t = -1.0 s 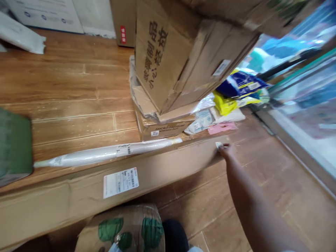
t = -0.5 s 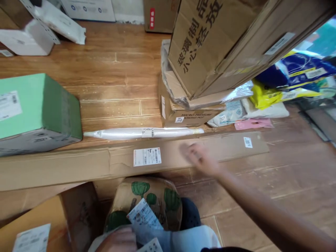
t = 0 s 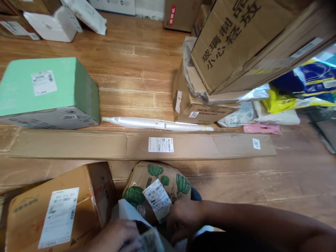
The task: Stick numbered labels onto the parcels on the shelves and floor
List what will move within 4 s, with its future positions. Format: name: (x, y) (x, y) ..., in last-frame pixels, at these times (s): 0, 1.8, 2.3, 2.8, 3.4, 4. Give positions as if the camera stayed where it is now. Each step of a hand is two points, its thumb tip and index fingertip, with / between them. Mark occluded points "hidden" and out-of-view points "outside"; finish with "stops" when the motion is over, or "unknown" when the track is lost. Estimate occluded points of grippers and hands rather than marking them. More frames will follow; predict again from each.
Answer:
strip of numbered labels on white backing paper: (147, 239) (186, 236) (148, 232) (97, 226) (80, 237) (80, 244)
white number label 3025: hidden hidden hidden hidden (79, 215) (74, 228)
left hand: (145, 239)/(142, 248) outside outside outside (74, 234)/(87, 208) (76, 232)/(82, 224)
right hand: (173, 243)/(171, 237) (200, 199)/(202, 204) (190, 203)/(187, 200) unknown

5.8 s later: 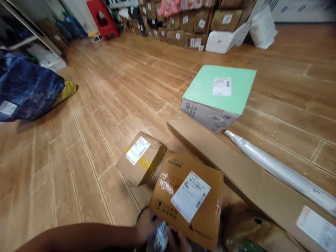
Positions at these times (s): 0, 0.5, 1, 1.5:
strip of numbered labels on white backing paper: (159, 238) (154, 245) (158, 236) hidden
white number label 3025: hidden (160, 227) (162, 223) (145, 218)
left hand: (167, 216)/(166, 214) (162, 219)/(156, 222) (163, 218)/(155, 223) (145, 209)/(143, 216)

